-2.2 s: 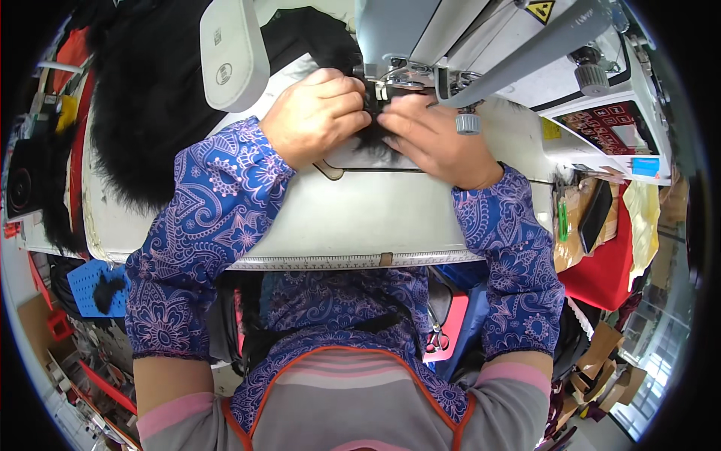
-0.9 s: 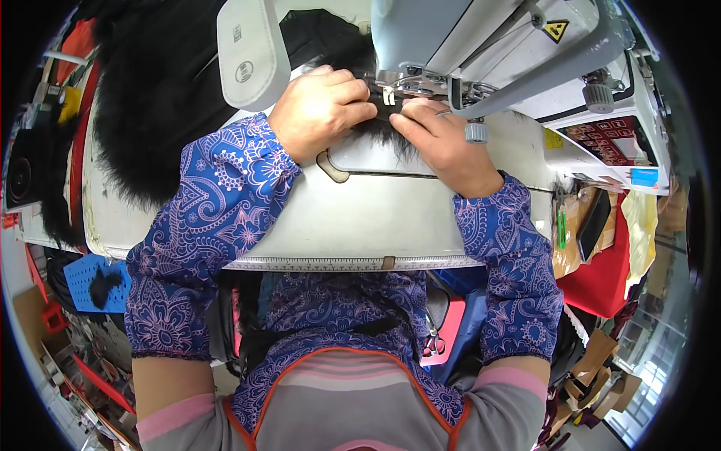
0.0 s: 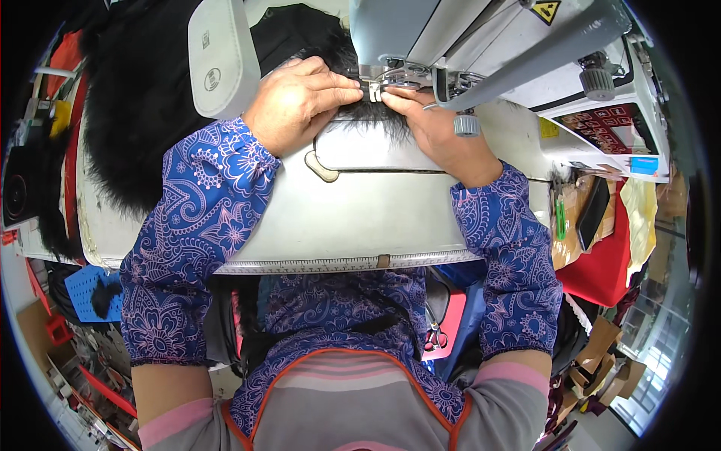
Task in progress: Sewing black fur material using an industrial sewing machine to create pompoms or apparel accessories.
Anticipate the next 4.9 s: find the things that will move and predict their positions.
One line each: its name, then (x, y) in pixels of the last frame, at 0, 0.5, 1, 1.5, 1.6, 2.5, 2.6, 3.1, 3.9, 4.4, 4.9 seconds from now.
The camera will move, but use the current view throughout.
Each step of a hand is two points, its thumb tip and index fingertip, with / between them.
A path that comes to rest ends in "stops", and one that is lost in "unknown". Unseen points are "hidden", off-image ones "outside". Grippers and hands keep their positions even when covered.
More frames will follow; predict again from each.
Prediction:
black fur-trimmed garment: (163, 79) (164, 87) (147, 65) (146, 96) (139, 97) (139, 97) (139, 97) (107, 130) (93, 174) (102, 182) (127, 155)
black fur cuff piece: hidden hidden hidden (485, 115) (471, 121) (400, 179) (378, 184) (375, 261) (324, 259) (317, 252) (316, 255)
black fur cuff piece: hidden hidden hidden hidden hidden (501, 98) (518, 116) stops
left hand: (335, 105)/(358, 94) (338, 103)/(359, 91) (230, 67)/(234, 58) (246, 172)/(238, 159) (318, 212)/(329, 185) (362, 198)/(370, 182) (345, 190)/(355, 190) (220, 144)/(213, 114) (304, 247)/(317, 209) (285, 250)/(298, 198) (255, 304)/(258, 282)
right hand: (412, 113)/(387, 98) (413, 107)/(390, 88) (496, 86)/(510, 86) (512, 127)/(513, 108) (493, 151)/(492, 129) (496, 102)/(499, 87) (477, 129)/(482, 102) (391, 233)/(386, 215) (326, 211)/(336, 197) (326, 228)/(323, 209) (355, 171)/(348, 157)

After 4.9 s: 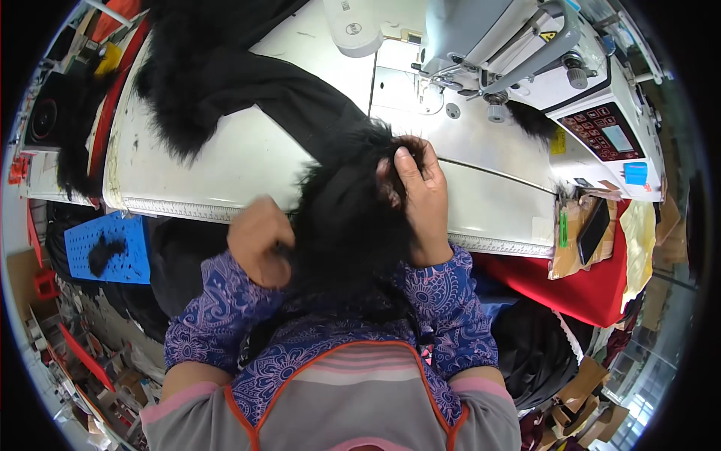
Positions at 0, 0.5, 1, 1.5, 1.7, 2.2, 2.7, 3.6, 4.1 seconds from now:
black fur-trimmed garment: (231, 68) (214, 77) (205, 62) (238, 70) (239, 76) (219, 70) (207, 77) (214, 39) (194, 47)
black fur cuff piece: (349, 220) (333, 205) (317, 145) (312, 148) (321, 141) (320, 138) (318, 133) (362, 123) (332, 131)
left hand: (290, 248)/(290, 237) (268, 183)/(277, 157) (308, 78)/(295, 58) (250, 12)/(263, 11) (255, 15)/(264, 12) outside (273, 2)/outside (334, 87)/(334, 80) (362, 73)/(364, 72)
right hand: (397, 149)/(391, 138) (376, 150)/(372, 137) (344, 175)/(347, 150) (353, 171)/(347, 156) (352, 163)/(344, 144) (356, 161)/(347, 146) (354, 154)/(346, 139) (386, 132)/(386, 117) (354, 168)/(345, 150)

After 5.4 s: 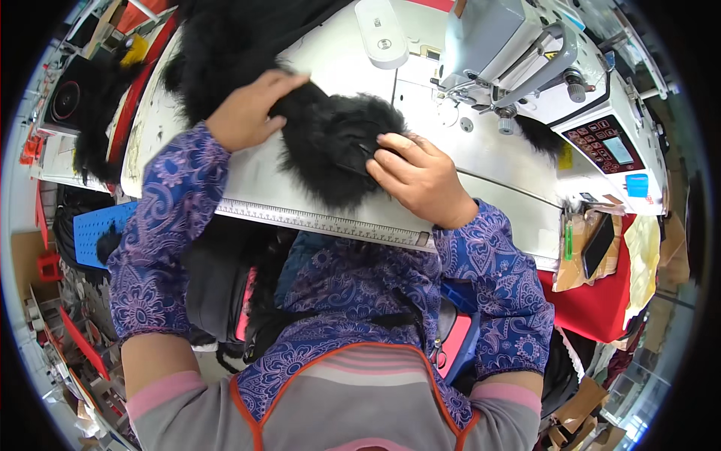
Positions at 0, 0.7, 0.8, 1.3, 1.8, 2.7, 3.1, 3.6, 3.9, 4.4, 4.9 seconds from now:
black fur-trimmed garment: (242, 51) (251, 51) (252, 47) (262, 47) (273, 43) (275, 44) (272, 41) (274, 40) (273, 41) (273, 44) (278, 38)
black fur cuff piece: (344, 152) (378, 140) (385, 137) (426, 116) (420, 117) (419, 117) (425, 112) (428, 105) (427, 122) stops
left hand: (279, 114)/(308, 81) (385, 141)/(395, 115) (394, 132)/(405, 104) (418, 102)/(428, 87) (398, 141)/(414, 133) (394, 139)/(410, 133) (398, 131)/(421, 118) (403, 128)/(426, 112) (405, 130)/(428, 114) (407, 124)/(428, 113) (395, 116)/(417, 100)
right hand: (387, 172)/(376, 164) (406, 161)/(395, 150) (419, 158)/(407, 146) (459, 139)/(450, 123) (433, 163)/(429, 136) (432, 159)/(429, 138) (444, 148)/(442, 127) (444, 142)/(443, 120) (446, 142)/(444, 121) (448, 138)/(447, 117) (447, 150)/(443, 133)

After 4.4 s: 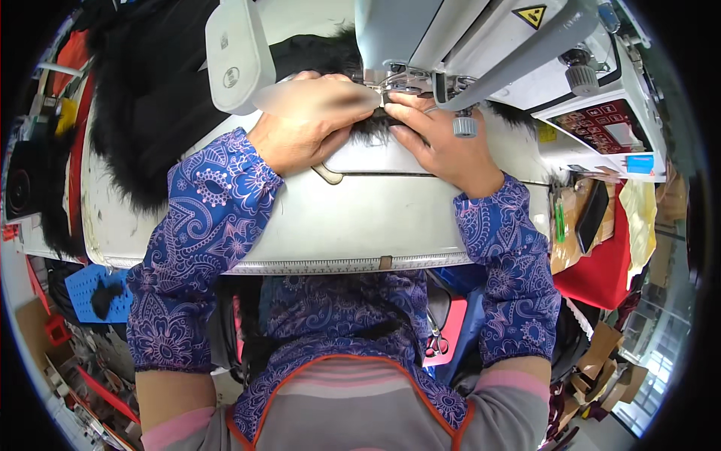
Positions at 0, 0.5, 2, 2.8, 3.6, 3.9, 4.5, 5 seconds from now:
left hand: (345, 126)/(367, 107) (328, 121)/(350, 96) (340, 140)/(359, 131) (324, 132)/(349, 105) (329, 136)/(356, 119) (327, 157)/(348, 147) (341, 144)/(351, 133) (335, 149)/(347, 138)
right hand: (398, 130)/(392, 106) (399, 146)/(390, 127) (398, 141)/(398, 118) (395, 162)/(386, 127) (400, 151)/(394, 126) (401, 161)/(391, 140) (396, 159)/(384, 141) (394, 159)/(384, 140)

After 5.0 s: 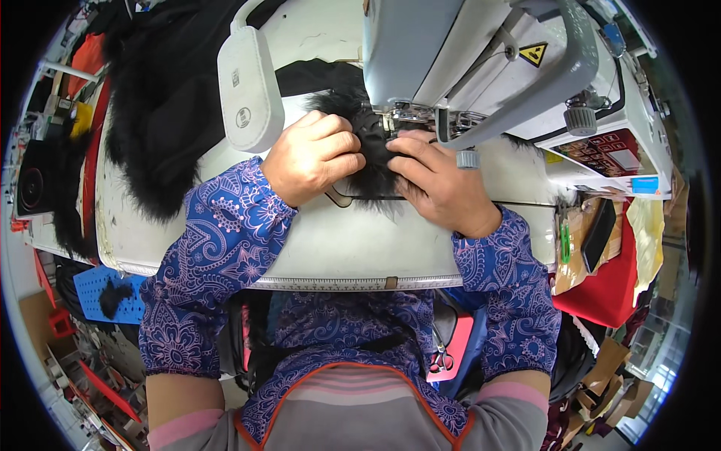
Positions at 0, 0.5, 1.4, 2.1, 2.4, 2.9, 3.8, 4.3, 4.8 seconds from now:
black fur-trimmed garment: (180, 90) (181, 96) (177, 102) (184, 97) (185, 102) stops
black fur cuff piece: (375, 152) (387, 151) (378, 141) (392, 149) (395, 149) (387, 153) (380, 144) stops
left hand: (345, 170)/(357, 159) (341, 170)/(358, 160) (346, 152)/(368, 139) (349, 170)/(375, 155) (347, 171)/(373, 157) (352, 180)/(376, 157) (359, 167)/(376, 133) (358, 164)/(381, 127) (353, 156)/(374, 143)
right hand: (403, 180)/(393, 162) (413, 200)/(431, 187) (413, 170)/(398, 154) (421, 161)/(423, 149) (430, 154)/(436, 153) (417, 173)/(409, 155) (413, 159)/(404, 135) (419, 149)/(410, 131) (413, 166)/(402, 148)

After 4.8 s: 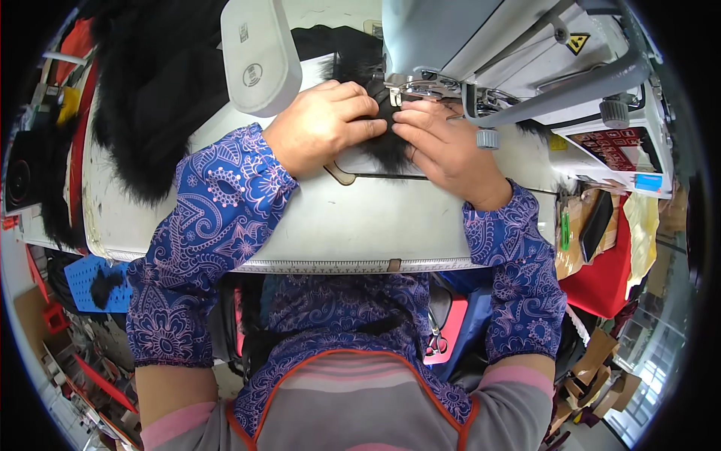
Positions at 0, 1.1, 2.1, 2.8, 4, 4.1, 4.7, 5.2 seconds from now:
black fur-trimmed garment: (175, 79) (172, 53) (173, 60) (174, 62) (173, 73) stops
left hand: (355, 132)/(377, 119) (340, 143)/(361, 130) (354, 131)/(379, 113) (356, 125)/(379, 107) (350, 139)/(375, 127) (348, 144)/(375, 130) (353, 135)/(374, 123) (350, 145)/(372, 118)
right hand: (416, 145)/(406, 125) (417, 156)/(404, 132) (419, 144)/(408, 114) (422, 139)/(410, 108) (424, 148)/(411, 129) (425, 147)/(410, 129) (426, 143)/(407, 121) (421, 152)/(404, 122)

